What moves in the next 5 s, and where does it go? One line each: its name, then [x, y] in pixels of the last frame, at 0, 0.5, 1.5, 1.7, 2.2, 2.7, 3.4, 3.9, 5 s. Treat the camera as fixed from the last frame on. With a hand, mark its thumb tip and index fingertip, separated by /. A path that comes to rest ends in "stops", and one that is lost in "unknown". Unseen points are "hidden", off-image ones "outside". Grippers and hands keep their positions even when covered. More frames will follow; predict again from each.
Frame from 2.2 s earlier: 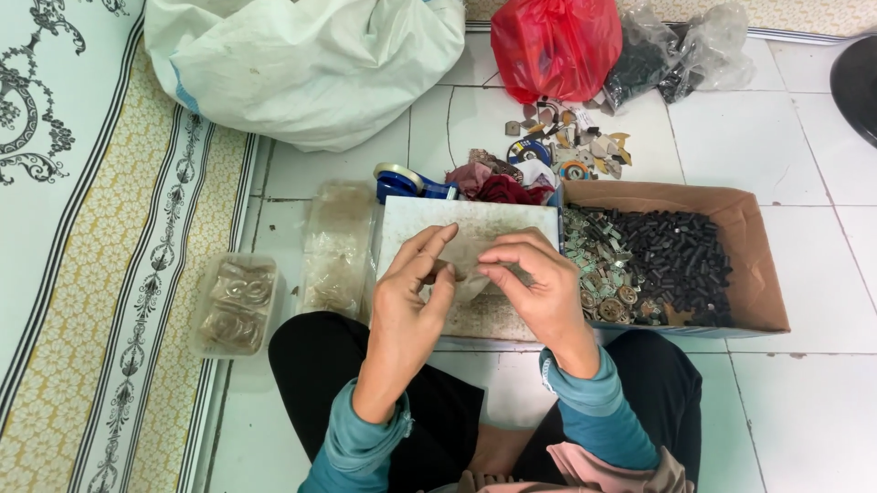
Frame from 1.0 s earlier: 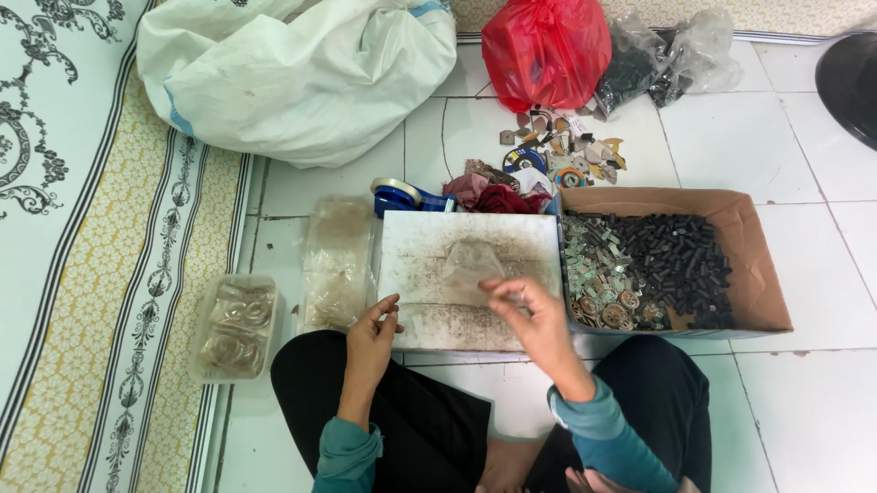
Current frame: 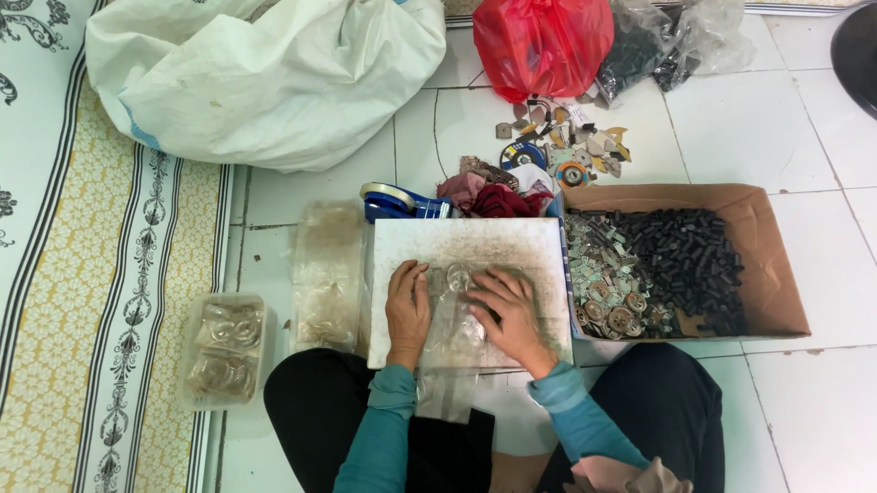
clear plastic bag with round metal parts: [452, 333] [456, 348] [481, 317] [479, 316] [477, 311] [478, 314] [480, 322] [479, 322] [473, 325]
left hand: [421, 275]/[428, 263] [451, 280]/[438, 269] [449, 275]/[441, 259] [448, 262]/[441, 260] [462, 297]/[474, 283] [475, 315]/[475, 294] [472, 302]/[469, 281] [458, 296]/[452, 276] [456, 369]/[468, 353]
right hand: [468, 307]/[465, 293] [505, 289]/[504, 293] [490, 259]/[495, 258] [494, 253]/[498, 242] [494, 297]/[476, 286] [497, 294]/[477, 286] [491, 295]/[472, 283] [506, 288]/[492, 280] [503, 370]/[491, 341]

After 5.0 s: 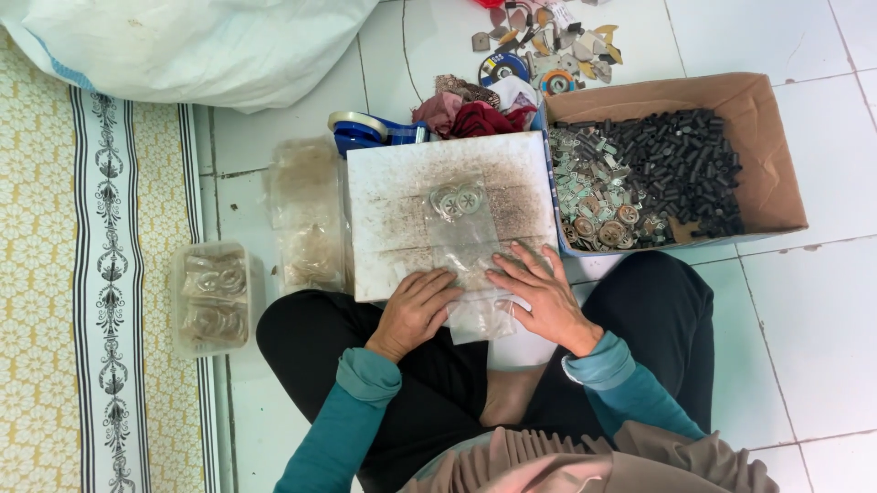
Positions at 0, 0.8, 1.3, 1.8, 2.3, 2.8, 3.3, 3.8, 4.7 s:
clear plastic bag with round metal parts: [467, 257] [461, 221] [458, 215] [458, 213] [458, 210] [458, 210] [459, 206] stops
left hand: [452, 302]/[464, 286] [480, 275]/[470, 238] [483, 275]/[464, 230] [480, 277]/[461, 232] [465, 266]/[462, 253] [463, 255]/[456, 236] [447, 230]/[444, 212] [447, 220]/[445, 208] [446, 235]/[448, 223]
right hand: [502, 300]/[487, 272] [489, 246]/[496, 242] [486, 243]/[470, 220] [465, 261]/[466, 225] [462, 277]/[464, 228] [478, 244]/[482, 236] [477, 224]/[483, 220] [474, 223]/[479, 210] [484, 239]/[485, 216]

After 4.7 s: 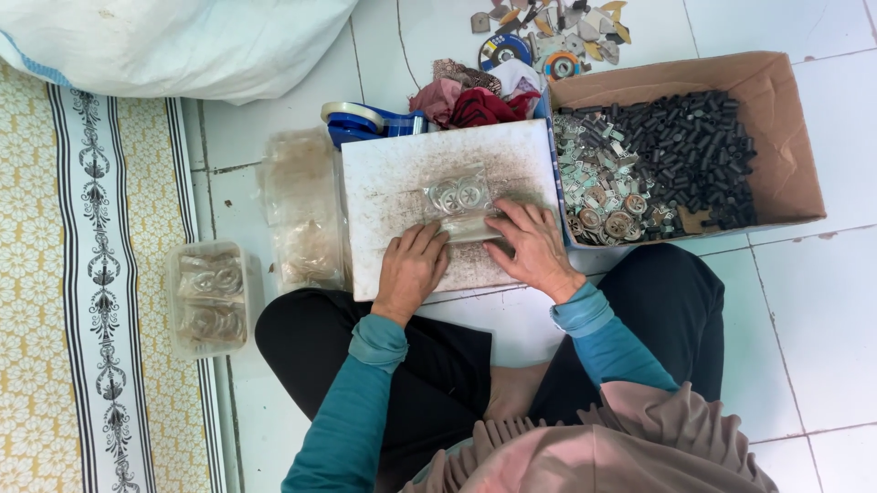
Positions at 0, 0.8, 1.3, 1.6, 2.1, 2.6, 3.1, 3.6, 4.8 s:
clear plastic bag with round metal parts: [458, 205] [460, 205] [460, 197] [458, 197] [462, 200] [458, 200] [437, 200] stops
strip of clear tape: hidden hidden hidden hidden hidden hidden hidden [396, 133] [430, 133]
left hand: [445, 244]/[447, 230] [435, 208]/[429, 207] [435, 191]/[427, 192] [436, 190]/[426, 194] [437, 195]/[451, 189] [447, 207]/[449, 185] stops
right hand: [486, 246]/[487, 222] [487, 198]/[488, 195] [484, 189]/[488, 191] [479, 186]/[489, 192] [478, 187]/[488, 185] [476, 190]/[483, 187] [431, 135]/[427, 120] [409, 131]/[409, 130] [430, 134]/[441, 139]

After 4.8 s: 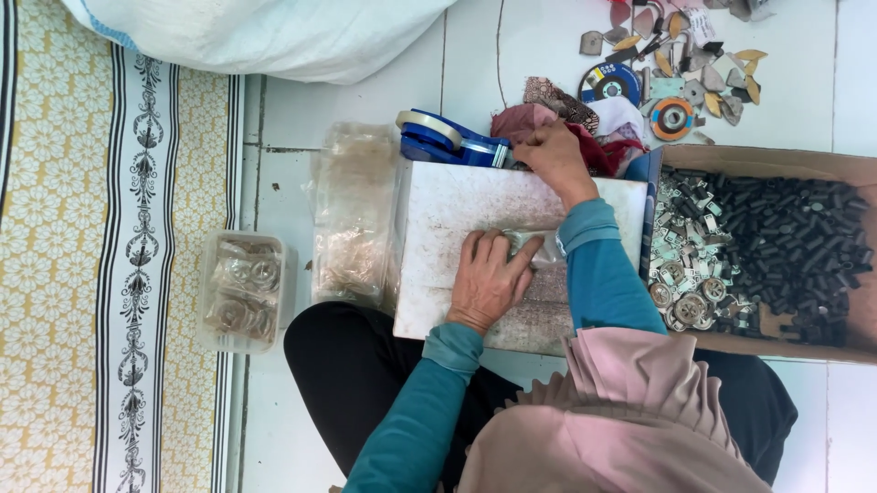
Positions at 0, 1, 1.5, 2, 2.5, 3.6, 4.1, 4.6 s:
clear plastic bag with round metal parts: [522, 245] [528, 246] [533, 244] [529, 247] [534, 239] [536, 243] [533, 254] [447, 293]
strip of clear tape: [515, 148] [529, 121] [551, 218] [537, 238] hidden hidden hidden hidden
left hand: [524, 256]/[541, 236] [525, 254]/[541, 234] [525, 254]/[540, 234] [521, 251]/[527, 224] [521, 250]/[527, 223] [546, 262]/[537, 228] [529, 270]/[528, 241] [446, 309]/[436, 273]
right hand: [515, 150]/[525, 157] [542, 121]/[541, 121] [556, 215]/[556, 199] [539, 245]/[538, 231] [538, 243]/[559, 209] [611, 242]/[607, 228] [560, 280]/[550, 245] [474, 275]/[475, 261]

